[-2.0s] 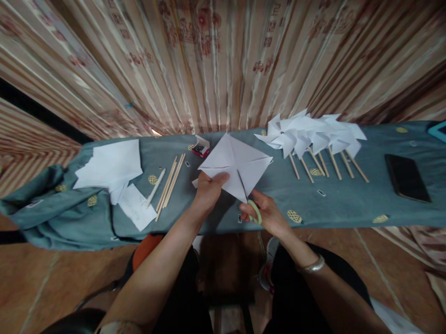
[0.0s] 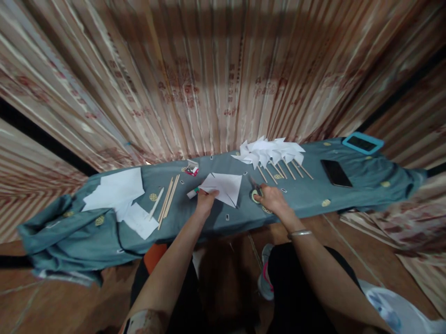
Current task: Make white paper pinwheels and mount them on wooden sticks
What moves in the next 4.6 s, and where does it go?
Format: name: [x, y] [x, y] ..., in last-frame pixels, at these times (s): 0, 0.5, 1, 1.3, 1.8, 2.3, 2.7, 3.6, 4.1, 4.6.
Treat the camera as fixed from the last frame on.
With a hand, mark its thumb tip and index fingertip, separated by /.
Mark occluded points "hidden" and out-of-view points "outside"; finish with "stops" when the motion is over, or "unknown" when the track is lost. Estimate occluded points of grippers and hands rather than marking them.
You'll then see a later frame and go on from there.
green and white glue stick: [195, 192] [195, 192] [200, 190] [198, 187] [209, 182] [229, 179] [235, 176] [229, 179] stops
white glue stick cap: [190, 195] [190, 195] [193, 195] [190, 193] [202, 190] [196, 190] stops
left hand: [220, 191]/[215, 183] [218, 201]/[215, 192] [196, 198]/[198, 187] [195, 193]/[196, 187] [206, 187]/[206, 183] [204, 191]/[204, 184] [195, 192]/[204, 186] [229, 211]/[226, 196] stops
right hand: [256, 196]/[260, 192] [258, 191]/[256, 188] [226, 192]/[224, 184] [221, 188]/[219, 189] [207, 181]/[206, 182] [229, 172]/[230, 180] [232, 175]/[232, 178] [224, 184]/[227, 184] stops

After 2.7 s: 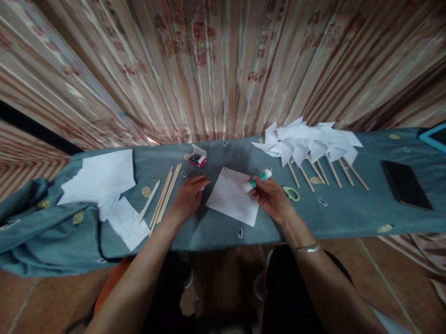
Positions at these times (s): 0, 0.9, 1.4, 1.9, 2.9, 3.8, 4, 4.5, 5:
green and white glue stick: [258, 180] [247, 179] [246, 180] [246, 181] [241, 183] [242, 187] [243, 187] [246, 185] [247, 183]
left hand: [199, 190]/[210, 183] [243, 223]/[240, 200] [243, 224]/[242, 200] stops
right hand: [255, 178]/[252, 180] [239, 186]/[243, 185] [239, 187]/[243, 185] [239, 188]/[243, 185] [235, 191]/[238, 187] [238, 194]/[239, 191] [239, 194]/[239, 191] [241, 194]/[242, 189] [241, 191]/[242, 186]

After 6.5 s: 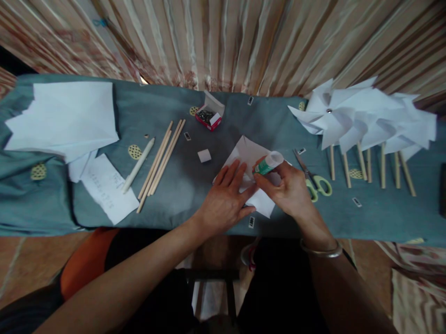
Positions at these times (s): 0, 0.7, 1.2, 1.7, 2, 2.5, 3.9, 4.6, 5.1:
white paper square with diagonal cuts: [249, 174] [250, 174] [251, 174] [253, 181] [253, 181] [253, 181] [252, 175] [255, 173] [256, 181]
green and white glue stick: [266, 165] [273, 162] [288, 150] [292, 157] [277, 165] [270, 166] [205, 150] stops
white glue stick cap: [204, 156] [204, 156] [204, 156] [204, 156] [222, 164] [237, 168] [186, 158] stops
left hand: [256, 212]/[259, 185] [255, 211]/[259, 185] [258, 213]/[260, 180] [207, 161]/[210, 144] [220, 169]/[227, 154] [235, 176]/[243, 161] [196, 161]/[197, 146] [250, 205]/[252, 203] [256, 214]/[261, 203]
right hand: [256, 175]/[257, 168] [261, 172]/[262, 164] [290, 147]/[283, 150] [301, 151]/[289, 153] [283, 162]/[274, 160] [278, 169]/[276, 164] [279, 180]/[275, 176] [281, 199]/[266, 190] [267, 202]/[265, 202]

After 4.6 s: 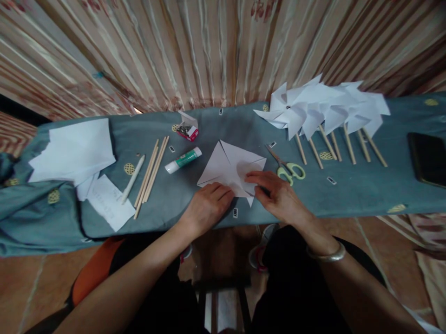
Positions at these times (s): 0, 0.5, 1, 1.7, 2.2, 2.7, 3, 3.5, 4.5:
white paper square with diagonal cuts: [234, 171] [234, 177] [235, 178] [235, 177] [234, 177] [233, 173] [234, 174] [233, 178] [241, 181]
left hand: [231, 198]/[233, 196] [234, 204]/[238, 194] [234, 203]/[239, 197] [234, 200]/[238, 196] [233, 200]/[238, 197] [234, 201]/[236, 199] [235, 200]/[235, 199] [210, 186]/[217, 183] [235, 213]/[235, 212]
right hand: [257, 188]/[243, 183] [245, 193]/[243, 193] [244, 189]/[242, 191] [243, 188]/[241, 191] [246, 189]/[231, 183] [241, 192]/[225, 184] [248, 188]/[232, 176] [260, 180]/[254, 170] [256, 197]/[255, 196]

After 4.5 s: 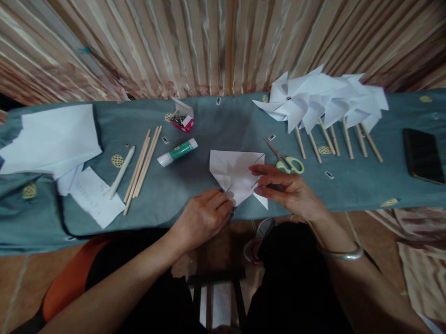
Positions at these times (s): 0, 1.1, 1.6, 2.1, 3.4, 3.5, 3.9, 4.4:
left hand: [232, 208]/[232, 207] [235, 213]/[242, 206] [236, 212]/[242, 206] [236, 212]/[241, 207] [238, 204]/[238, 199] [234, 201]/[234, 200] [231, 206]/[232, 204] [229, 207]/[230, 205]
right hand: [254, 191]/[253, 190] [245, 185]/[244, 187] [246, 185]/[242, 184] [245, 192]/[228, 184] [262, 175]/[252, 170] [268, 177]/[253, 171] [266, 193]/[259, 185] [261, 201]/[255, 191]

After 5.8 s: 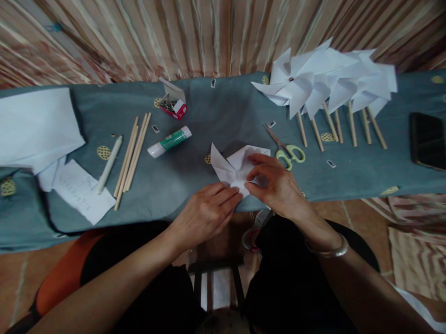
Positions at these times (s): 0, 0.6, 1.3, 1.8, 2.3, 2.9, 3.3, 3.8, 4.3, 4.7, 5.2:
left hand: [234, 210]/[245, 198] [234, 210]/[243, 199] [235, 211]/[243, 199] [237, 209]/[239, 202] [240, 207]/[239, 202] [214, 183]/[220, 177] [240, 206]/[240, 196] [213, 196]/[215, 197] [232, 203]/[235, 198] [235, 198]/[236, 196] [233, 201]/[242, 191]
right hand: [249, 182]/[247, 182] [248, 184]/[238, 179] [247, 188]/[234, 183] [242, 187]/[222, 173] [243, 190]/[228, 177] [265, 165]/[260, 146] [269, 164]/[261, 150] [273, 181]/[252, 173] [259, 193]/[245, 186] [256, 193]/[250, 190] [246, 185]/[247, 186]

